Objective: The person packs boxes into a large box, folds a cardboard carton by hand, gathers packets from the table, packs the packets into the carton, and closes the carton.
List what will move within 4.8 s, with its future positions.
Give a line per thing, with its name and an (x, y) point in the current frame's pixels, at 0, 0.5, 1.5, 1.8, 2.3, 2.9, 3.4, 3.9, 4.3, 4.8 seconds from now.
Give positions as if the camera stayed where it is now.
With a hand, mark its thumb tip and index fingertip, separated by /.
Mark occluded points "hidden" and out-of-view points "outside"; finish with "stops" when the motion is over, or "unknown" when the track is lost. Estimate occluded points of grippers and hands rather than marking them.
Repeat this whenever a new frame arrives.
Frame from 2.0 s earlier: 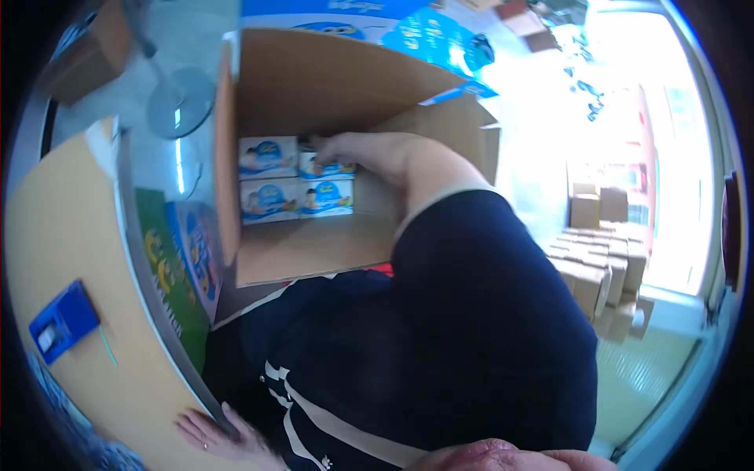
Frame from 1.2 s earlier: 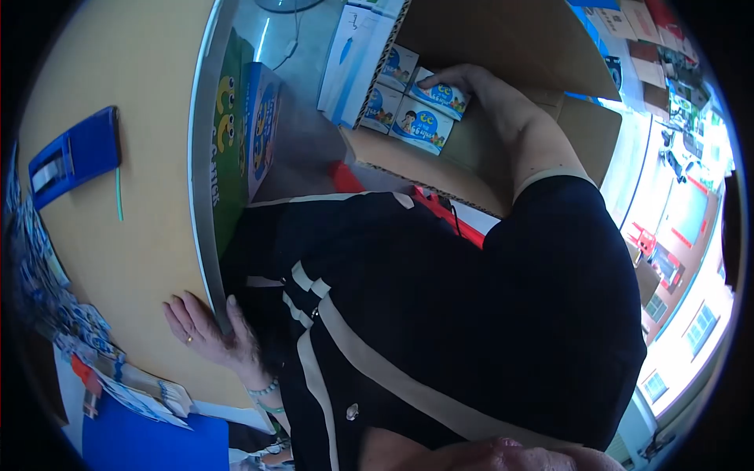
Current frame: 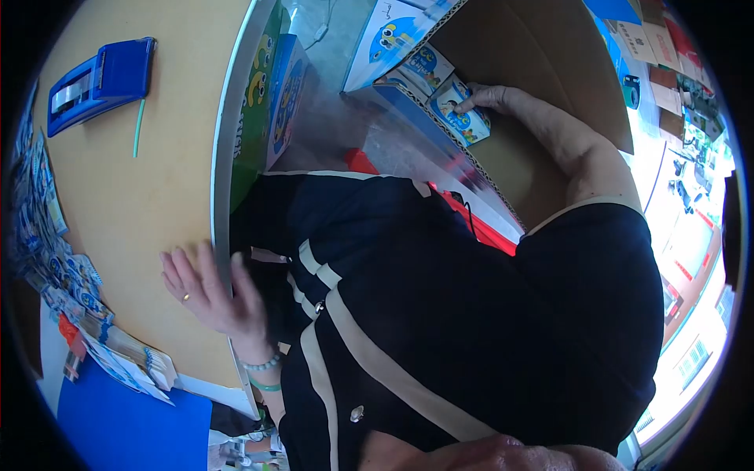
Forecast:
small blue and white printed box: (459, 112) (463, 105) (460, 108) (469, 104) (463, 101) (458, 98) (420, 57) hidden hidden hidden
left hand: (237, 251)/(203, 235) (428, 143)/(441, 148) (418, 159)/(434, 167) unknown
right hand: (456, 113)/(455, 96) (449, 124)/(471, 82) (452, 130)/(472, 82) (460, 122)/(477, 76) (464, 119)/(469, 81) (468, 135)/(470, 115) (428, 90)/(434, 83) (424, 76)/(431, 68) (468, 128)/(401, 94) (148, 358)/(139, 344)

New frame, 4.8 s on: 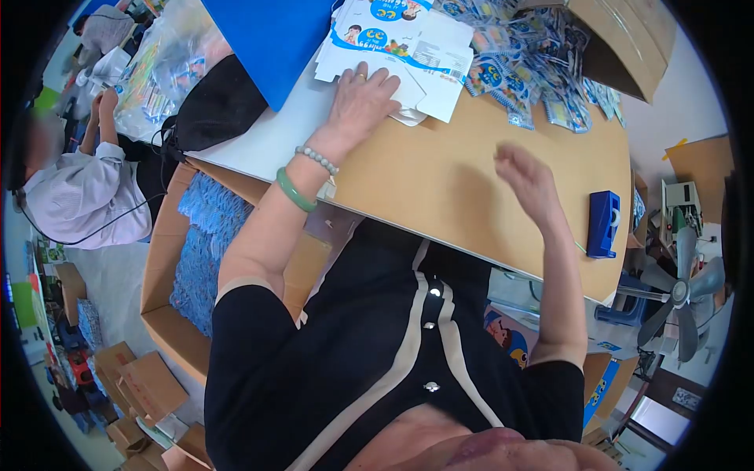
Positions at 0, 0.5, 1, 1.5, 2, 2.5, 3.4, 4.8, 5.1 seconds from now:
white and blue folding carton: (395, 53) (424, 77) (493, 112) (523, 158) (486, 162) (474, 201) (483, 151) (455, 158) (446, 160)
left hand: (394, 111)/(393, 86) (382, 137)/(384, 110) (448, 144)/(465, 122) (536, 94)/(541, 44) (436, 189)/(439, 146) (401, 139)/(374, 109) (455, 191)/(454, 170) (431, 135)/(423, 99) (428, 130)/(436, 108)
right hand: (500, 163)/(500, 154) (485, 115)/(484, 114) (569, 180)/(551, 164) (596, 206)/(602, 182) (569, 211)/(609, 195) (546, 208)/(558, 180) (535, 192)/(545, 177) (559, 185)/(562, 161) (478, 156)/(479, 133)

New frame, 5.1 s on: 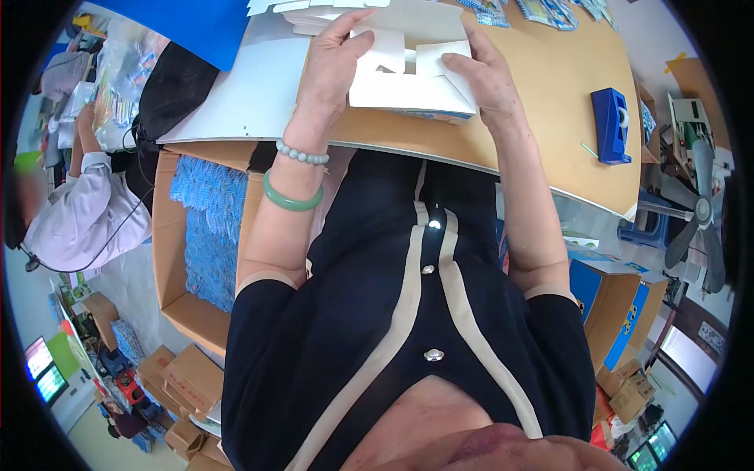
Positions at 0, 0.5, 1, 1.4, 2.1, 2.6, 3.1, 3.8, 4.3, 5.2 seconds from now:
white and blue folding carton: (412, 68) (414, 81) (414, 88) (415, 93) (416, 111) (418, 121) (412, 144) (403, 149) (391, 163) (403, 110)
left hand: (374, 36)/(379, 14) (384, 50)/(388, 32) (380, 45)/(372, 30) (382, 42)/(370, 25) (393, 54)/(390, 49) (374, 69)/(380, 68) (372, 102)/(376, 84) (345, 86)/(362, 87) (333, 83)/(352, 92) (309, 96)/(359, 83)
right hand: (441, 52)/(439, 31) (423, 57)/(423, 33) (417, 74)/(426, 32) (410, 83)/(415, 41) (423, 112)/(431, 70) (422, 103)/(432, 68) (403, 121)/(415, 88) (401, 140)/(397, 74) (417, 185)/(395, 104) (411, 81)/(403, 28)

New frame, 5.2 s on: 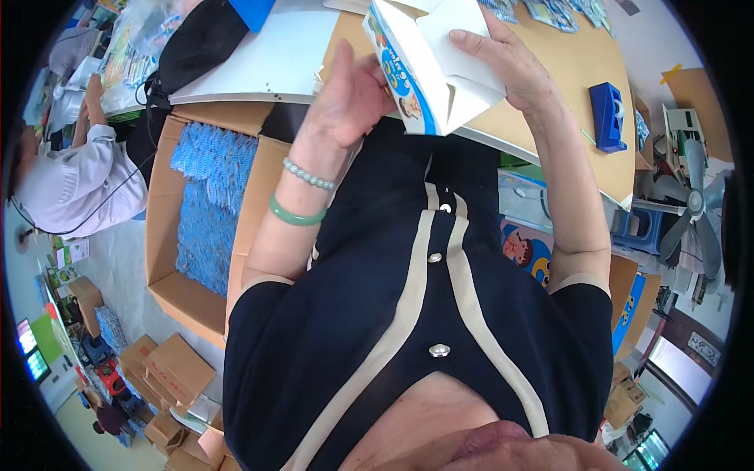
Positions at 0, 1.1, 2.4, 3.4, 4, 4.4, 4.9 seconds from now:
white and blue folding carton: (434, 65) (410, 190) (438, 174) (383, 25) (295, 19) stops
left hand: (350, 44)/(390, 46) (300, 97)/(392, 98) (326, 131)/(372, 124) (339, 38)/(320, 23) (274, 46)/(244, 39) (445, 65)/(451, 42) outside
right hand: (451, 31)/outside (447, 162)/(413, 77) (487, 122)/(458, 74) (386, 50)/(386, 53) (427, 143)/(389, 104) outside outside

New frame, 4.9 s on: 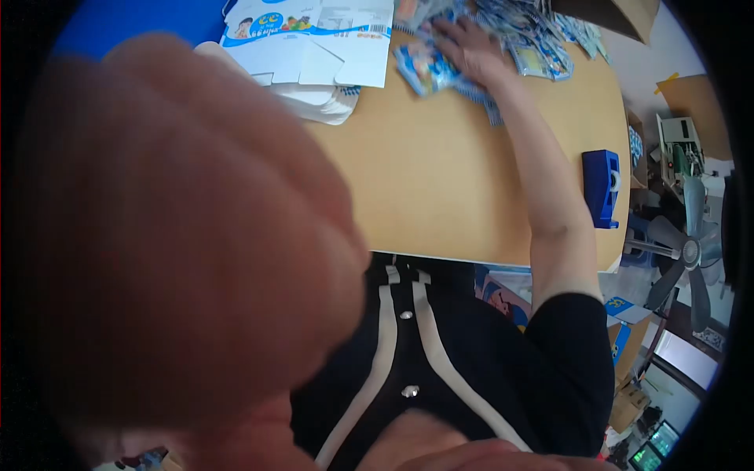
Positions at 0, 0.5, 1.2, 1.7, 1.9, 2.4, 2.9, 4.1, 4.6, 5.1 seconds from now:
stack of blue and white packets: (430, 68) (447, 164) (432, 180) (404, 184) (408, 183) (409, 173) (378, 163) (397, 163) (409, 170) (399, 151)
blue and white candy packet: hidden hidden (506, 181) (495, 176) (505, 177) (421, 163) (379, 167) hidden hidden hidden
blue and white candy packet: hidden (460, 104) (464, 114) (464, 114) (464, 114) (464, 114) (487, 91) (414, 172) (425, 179) hidden
blue and white candy packet: hidden hidden hidden hidden hidden (508, 168) (508, 168) (508, 168) (508, 160) (412, 152)
left hand: (177, 259)/(183, 82) (247, 440)/(235, 316) (436, 172)/(438, 160) (403, 166)/(408, 160) (409, 164)/(414, 158) (421, 170)/(427, 157) (378, 150)/(382, 142) (387, 144)/(379, 140) (403, 144)/(395, 136) (414, 145)/(394, 135)
right hand: (436, 46)/(440, 23) (470, 163)/(470, 131) (443, 179)/(445, 157) (497, 180)/(517, 177) (501, 172)/(514, 166) (426, 163)/(430, 147) (492, 96)/(511, 84) (436, 150)/(436, 123) (527, 163)/(543, 154) (426, 170)/(436, 147)

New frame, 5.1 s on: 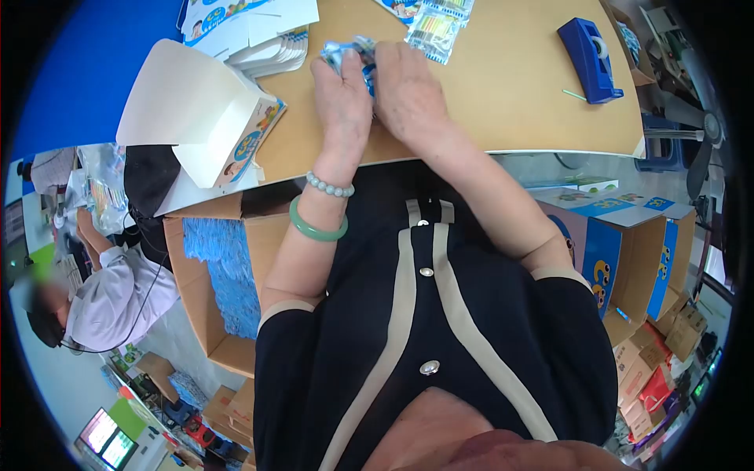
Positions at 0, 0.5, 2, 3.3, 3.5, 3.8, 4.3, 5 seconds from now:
stack of blue and white packets: (352, 66) (375, 73) (363, 73) (371, 74) stops
blue and white candy packet: (369, 66) (384, 71) hidden hidden hidden hidden hidden hidden
blue and white candy packet: (434, 33) (425, 43) (377, 74) hidden hidden hidden hidden hidden
small bunch of blue and white packets: hidden hidden (404, 12) outside outside outside (400, 13) outside
left hand: (361, 54)/(345, 57) (366, 63)/(338, 59) (375, 58)/(338, 58) (372, 69)/(334, 59) stops
right hand: (384, 74)/(385, 51) (431, 39)/(408, 12) (380, 98)/(375, 55) (456, 5)/outside outside (395, 12)/(389, 0) (423, 17)/outside (480, 17)/outside

